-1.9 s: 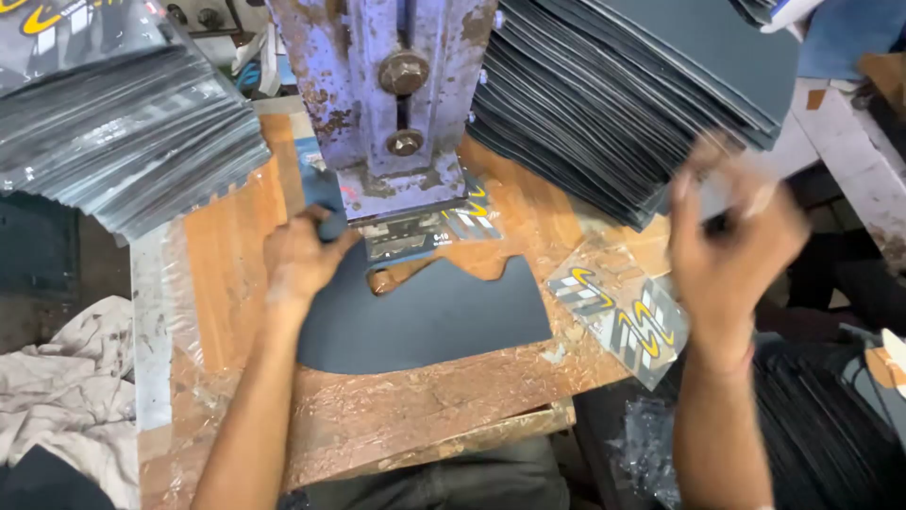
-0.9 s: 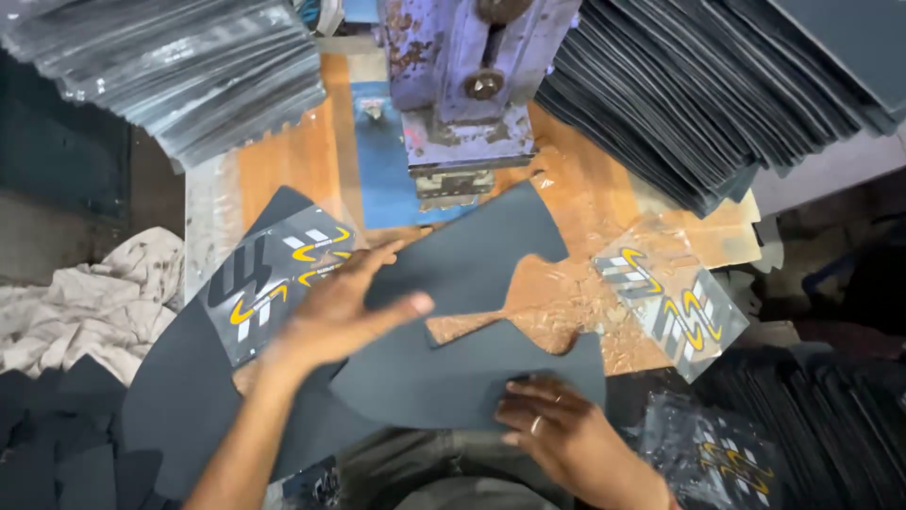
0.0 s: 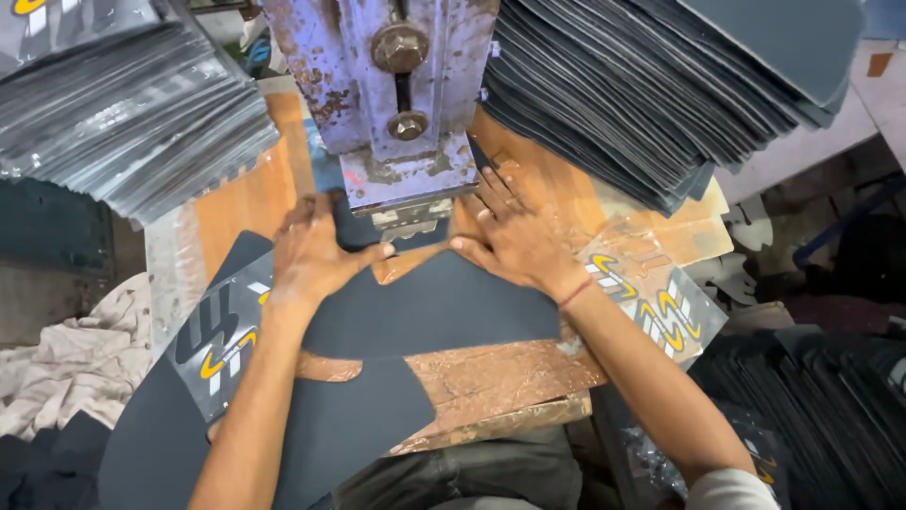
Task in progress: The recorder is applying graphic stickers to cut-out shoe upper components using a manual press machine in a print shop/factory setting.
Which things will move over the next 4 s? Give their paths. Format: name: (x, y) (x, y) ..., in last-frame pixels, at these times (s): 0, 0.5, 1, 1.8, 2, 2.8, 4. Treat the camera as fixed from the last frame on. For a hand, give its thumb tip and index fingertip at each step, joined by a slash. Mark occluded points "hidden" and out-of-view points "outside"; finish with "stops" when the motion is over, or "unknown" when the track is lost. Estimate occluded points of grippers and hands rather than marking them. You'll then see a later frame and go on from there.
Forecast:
dark grey shoe upper: (269, 432) (269, 432) (269, 432) (269, 432) (269, 432) (269, 432) (352, 471)
dark grey shoe upper: (411, 305) (416, 305) (394, 313) (407, 311) (405, 313) (411, 300) (315, 265)
clear sheet with yellow and white logos: (229, 333) (229, 333) (229, 333) (229, 333) (229, 333) (229, 333) (364, 340)
clear sheet with yellow and white logos: (651, 300) (651, 300) (551, 306) (451, 208) (450, 211) (440, 208) (444, 195)
left hand: (386, 250)/(334, 191) (392, 265)/(352, 218) (396, 305)/(373, 252) (394, 290)/(362, 238) (391, 291)/(358, 237) (392, 285)/(358, 233) (294, 361)/(290, 315)
right hand: (457, 243)/(470, 194) (544, 294)/(575, 269) (611, 298)/(619, 278) (498, 187)/(503, 164) (498, 193)/(501, 170) (493, 187)/(498, 168) (410, 324)/(441, 245)

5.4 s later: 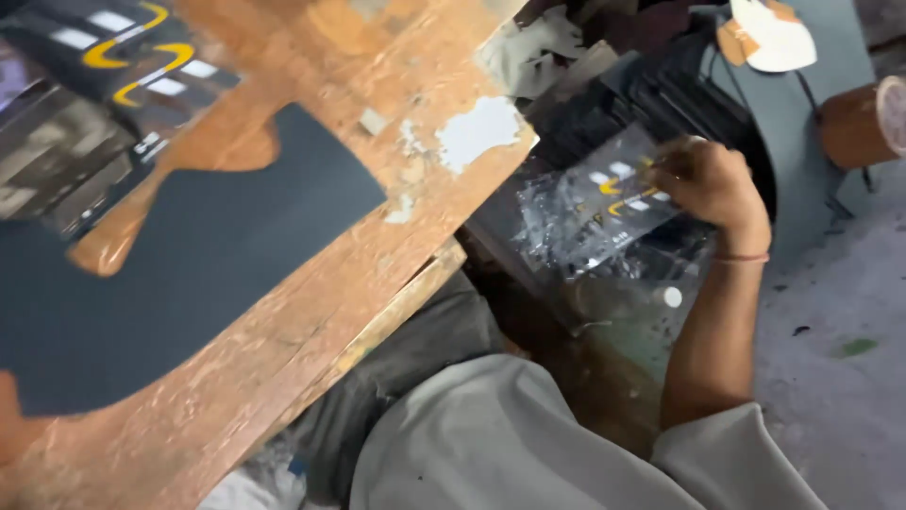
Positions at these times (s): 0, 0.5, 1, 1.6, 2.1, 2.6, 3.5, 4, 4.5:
dark grey shoe upper: (170, 283) (212, 263) (209, 369) outside stops
dark grey shoe upper: hidden hidden hidden (263, 372) (188, 272) (158, 291) (158, 291) (208, 268) (186, 278)
clear sheet with yellow and white logos: (616, 198) (612, 232) (612, 232) (612, 232) hidden hidden hidden hidden hidden
clear sheet with yellow and white logos: (120, 78) (120, 78) (71, 337) outside stops
clear sheet with yellow and white logos: hidden hidden hidden hidden hidden hidden (311, 306) (66, 182) (0, 162)
right hand: (647, 173)/(660, 160) (434, 182)/(432, 172) unknown

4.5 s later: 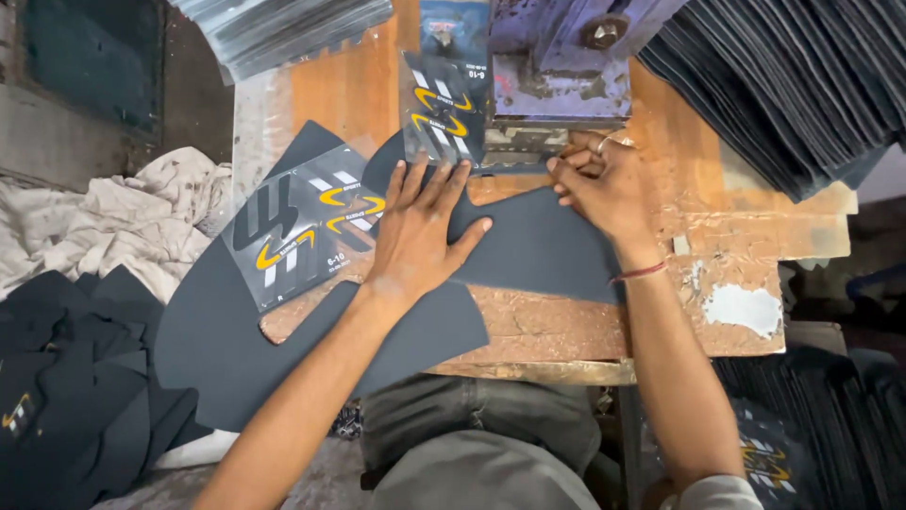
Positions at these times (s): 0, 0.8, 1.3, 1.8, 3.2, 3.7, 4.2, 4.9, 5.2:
dark grey shoe upper: (255, 361) (255, 361) (314, 366) (437, 398) hidden hidden hidden hidden hidden
dark grey shoe upper: (510, 244) (511, 248) (498, 247) (434, 177) (528, 238) (496, 253) (371, 313) (338, 356) (338, 356)
dark grey shoe upper: hidden hidden hidden hidden hidden outside (814, 205) (544, 327) (520, 240)
clear sheet with yellow and white logos: (304, 229) (304, 229) (294, 238) (453, 257) (787, 460) (787, 460) (787, 460) (787, 460) hidden
clear sheet with yellow and white logos: (460, 120) (459, 121) (451, 121) (451, 121) (451, 121) (443, 145) (274, 241) (276, 268) (276, 268)
left hand: (485, 225)/(461, 164) (486, 227)/(462, 165) (271, 240)/(209, 221) (412, 259)/(408, 209) unknown
right hand: (553, 165)/(562, 143) (551, 172)/(559, 153) (608, 282)/(613, 267) (494, 276)/(524, 204) (648, 284)/(655, 273) (785, 272)/(801, 268) unknown

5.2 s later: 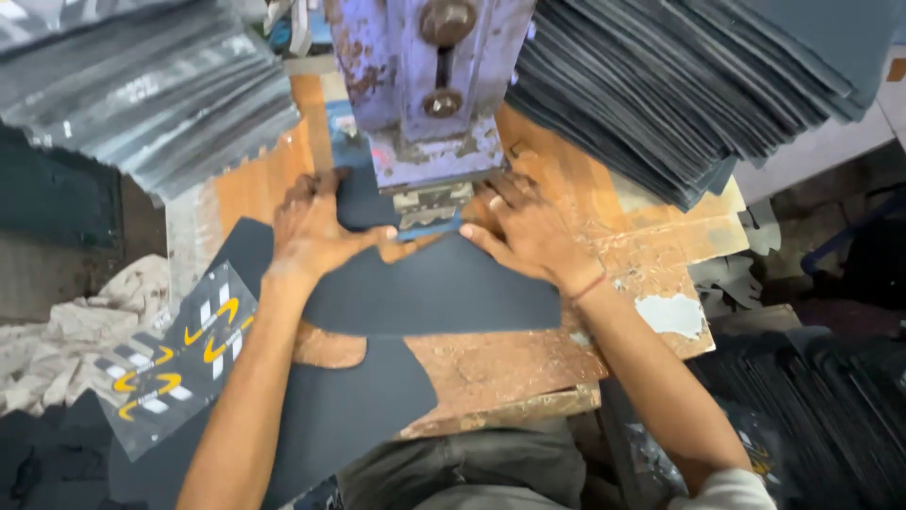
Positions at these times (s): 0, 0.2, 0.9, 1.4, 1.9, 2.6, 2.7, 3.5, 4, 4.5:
dark grey shoe upper: (290, 404) (290, 404) (290, 404) (290, 404) (290, 404) (290, 404) (290, 404) (290, 404) (290, 404) (326, 473)
dark grey shoe upper: (418, 283) (424, 287) (388, 297) (387, 314) (358, 223) (419, 298) (419, 297) (423, 295) (413, 302) (411, 323)
clear sheet with yellow and white logos: (177, 361) (177, 361) (177, 361) (177, 361) (177, 361) (177, 361) (177, 361) (177, 361) (183, 352) (194, 447)
clear sheet with yellow and white logos: hidden hidden (81, 3) (172, 109) (464, 298) (371, 188) (369, 183) (369, 187) (356, 202) (356, 202)
left hand: (392, 236)/(340, 169) (406, 234)/(355, 175) (17, 68)/(40, 64) (192, 244)/(208, 197) (377, 289)/(363, 233) (396, 280)/(366, 226) (396, 278)/(366, 226) (399, 280)/(371, 227) (204, 300)/(147, 258) (231, 356)/(210, 353)
right hand: (469, 233)/(480, 186) (485, 216)/(505, 189) (554, 335)/(554, 305) (566, 348)/(549, 320) (522, 324)/(512, 307) (463, 214)/(471, 186) (463, 212)/(471, 186) (460, 213)/(465, 194) (511, 306)/(515, 292) (267, 346)/(231, 315)

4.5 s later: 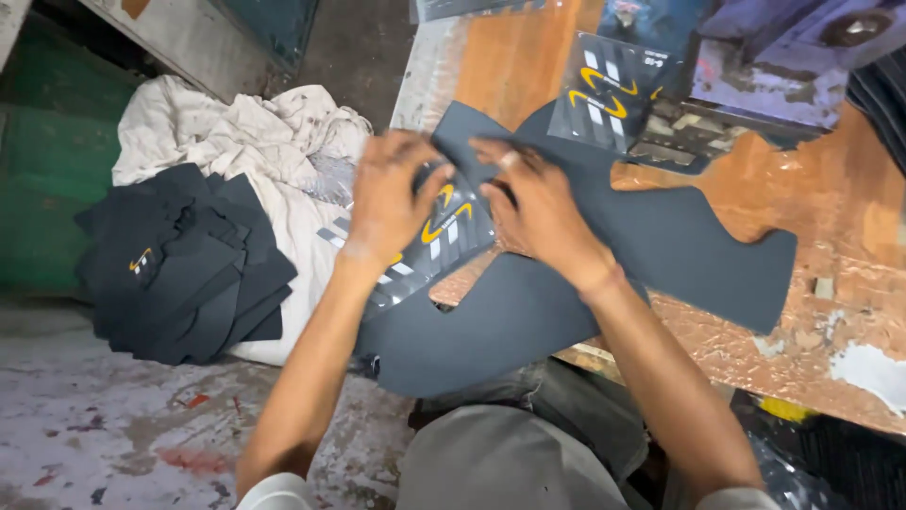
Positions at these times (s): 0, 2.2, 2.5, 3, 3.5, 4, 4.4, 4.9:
dark grey shoe upper: (644, 234) (528, 225) (395, 246) stops
dark grey shoe upper: hidden outside outside (664, 247) (629, 240) (627, 199) (626, 205) (612, 192)
clear sheet with yellow and white logos: (418, 241) (897, 313) (897, 313) (897, 313) (897, 313) (897, 313) outside (606, 186)
clear sheet with yellow and white logos: (616, 96) (470, 131) (407, 141) (388, 147) stops
left hand: (447, 183)/(431, 171) (454, 163)/(436, 93) (424, 160)/(385, 76) (602, 132)/(604, 98) (617, 179)/(610, 80) (629, 132)/(614, 49) (612, 185)/(618, 126) (598, 189)/(621, 127)
right hand: (487, 189)/(478, 143) outside outside (658, 346)/(653, 327) (702, 213)/(748, 155) (744, 150)/(774, 119) outside (688, 211)/(692, 176)

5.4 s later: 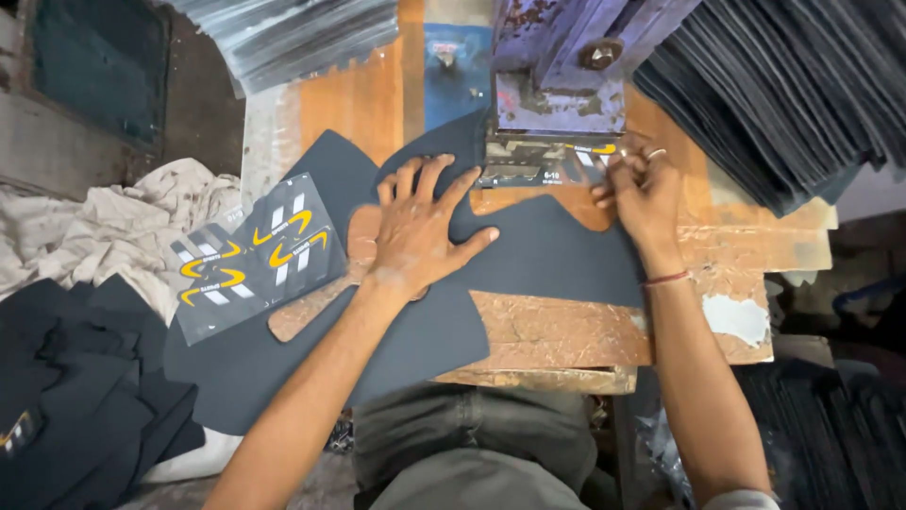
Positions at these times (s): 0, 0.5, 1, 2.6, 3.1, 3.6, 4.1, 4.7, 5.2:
dark grey shoe upper: (283, 361) (283, 361) (283, 361) (316, 332) hidden hidden hidden hidden hidden
dark grey shoe upper: (517, 255) (513, 248) (513, 247) (496, 257) (496, 257) (508, 257) (497, 265) (345, 336) (268, 369)
dark grey shoe upper: hidden hidden hidden hidden hidden hidden outside outside (521, 348)
clear sheet with yellow and white logos: (555, 160) (555, 161) (553, 161) (555, 165) (555, 165) (555, 165) (555, 165) (354, 234) (334, 246)
clear sheet with yellow and white logos: (255, 258) (255, 258) (255, 258) (356, 465) (754, 310) stops
left hand: (493, 237)/(474, 173) (492, 235)/(477, 168) (496, 235)/(480, 170) (365, 393)/(359, 372) unknown
right hand: (616, 159)/(618, 143) (618, 156)/(622, 135) (618, 156)/(622, 135) (400, 382)/(379, 331) (742, 249)/(774, 226) (691, 278)/(702, 276) outside outside (593, 309)/(604, 258)

